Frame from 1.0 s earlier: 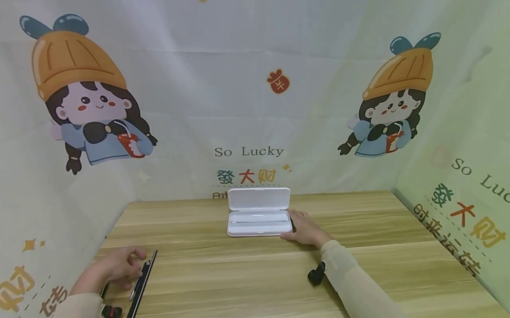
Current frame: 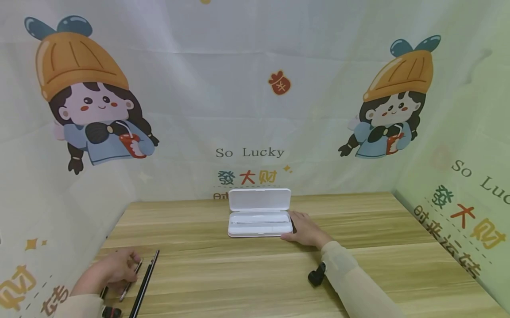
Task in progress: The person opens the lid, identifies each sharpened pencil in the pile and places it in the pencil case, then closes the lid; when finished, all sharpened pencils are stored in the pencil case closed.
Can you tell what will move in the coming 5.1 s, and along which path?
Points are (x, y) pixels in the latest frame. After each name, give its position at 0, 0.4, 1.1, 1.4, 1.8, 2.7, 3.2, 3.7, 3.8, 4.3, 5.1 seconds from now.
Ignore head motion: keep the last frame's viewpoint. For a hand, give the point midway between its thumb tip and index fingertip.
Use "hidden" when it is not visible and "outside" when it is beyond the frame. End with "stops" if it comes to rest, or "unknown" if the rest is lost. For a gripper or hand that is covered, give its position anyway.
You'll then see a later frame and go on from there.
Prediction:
short black sharpened pencil: (132, 279) (130, 275) (135, 268) (140, 261) (151, 250) (171, 232) (186, 223) (199, 217) (201, 215) (210, 211) (224, 207)
left hand: (141, 264) (139, 260) (144, 250) (148, 245) (157, 235) (174, 217) (188, 209) (199, 204) (201, 203) (208, 199) (222, 196)

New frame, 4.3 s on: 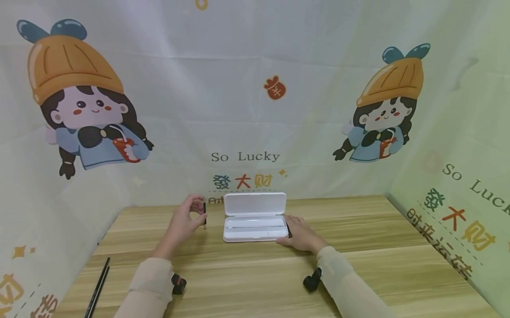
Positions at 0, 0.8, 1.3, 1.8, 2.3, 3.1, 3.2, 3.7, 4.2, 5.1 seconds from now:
short black sharpened pencil: (205, 216) (220, 211) (225, 210) (227, 211) (230, 211) (231, 213) (233, 213) (247, 225) stops
left hand: (203, 203) (217, 200) (223, 202) (224, 203) (227, 203) (230, 205) (231, 206) (224, 205) (198, 206) (158, 228)

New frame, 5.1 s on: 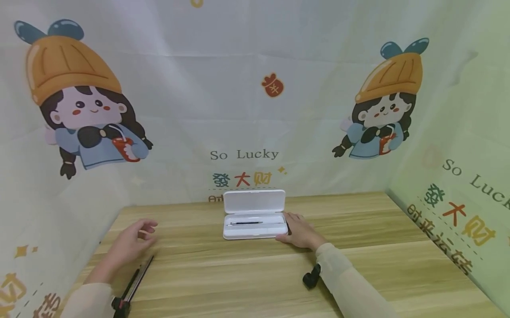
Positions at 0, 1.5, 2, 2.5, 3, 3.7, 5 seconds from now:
long black sharpened pencil: (130, 285) (122, 293) (120, 294) (119, 291) (123, 281) (128, 262) (130, 237)
left hand: (158, 227) (128, 282) (126, 282) (131, 271) (134, 259) (137, 242) (135, 222)

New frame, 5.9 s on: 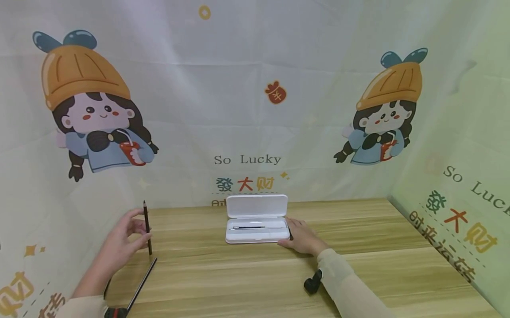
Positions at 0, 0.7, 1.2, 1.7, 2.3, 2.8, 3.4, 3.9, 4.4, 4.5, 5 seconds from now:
long black sharpened pencil: (148, 230) (163, 222) (171, 217) (180, 213) (189, 209) (196, 208) (204, 206) (211, 204) (218, 205) stops
left hand: (151, 218) (165, 209) (173, 206) (181, 203) (189, 200) (195, 199) (203, 198) (209, 196) (217, 196) stops

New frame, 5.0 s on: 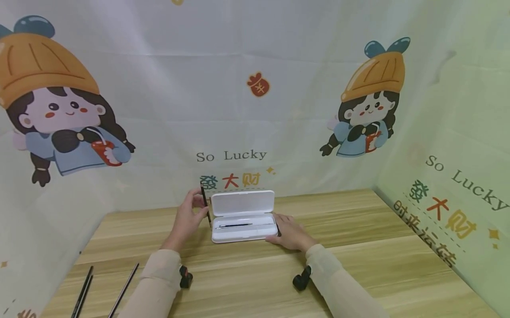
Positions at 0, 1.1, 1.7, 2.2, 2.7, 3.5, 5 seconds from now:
long black sharpened pencil: (206, 206) (211, 204) (215, 204) (216, 202) (230, 204) (246, 220) (246, 220)
left hand: (204, 197) (209, 195) (213, 195) (214, 196) (212, 196) (214, 195) (215, 206)
right hand: (261, 219) (262, 220) (262, 220) (262, 219) (262, 220) (262, 219) (263, 204)

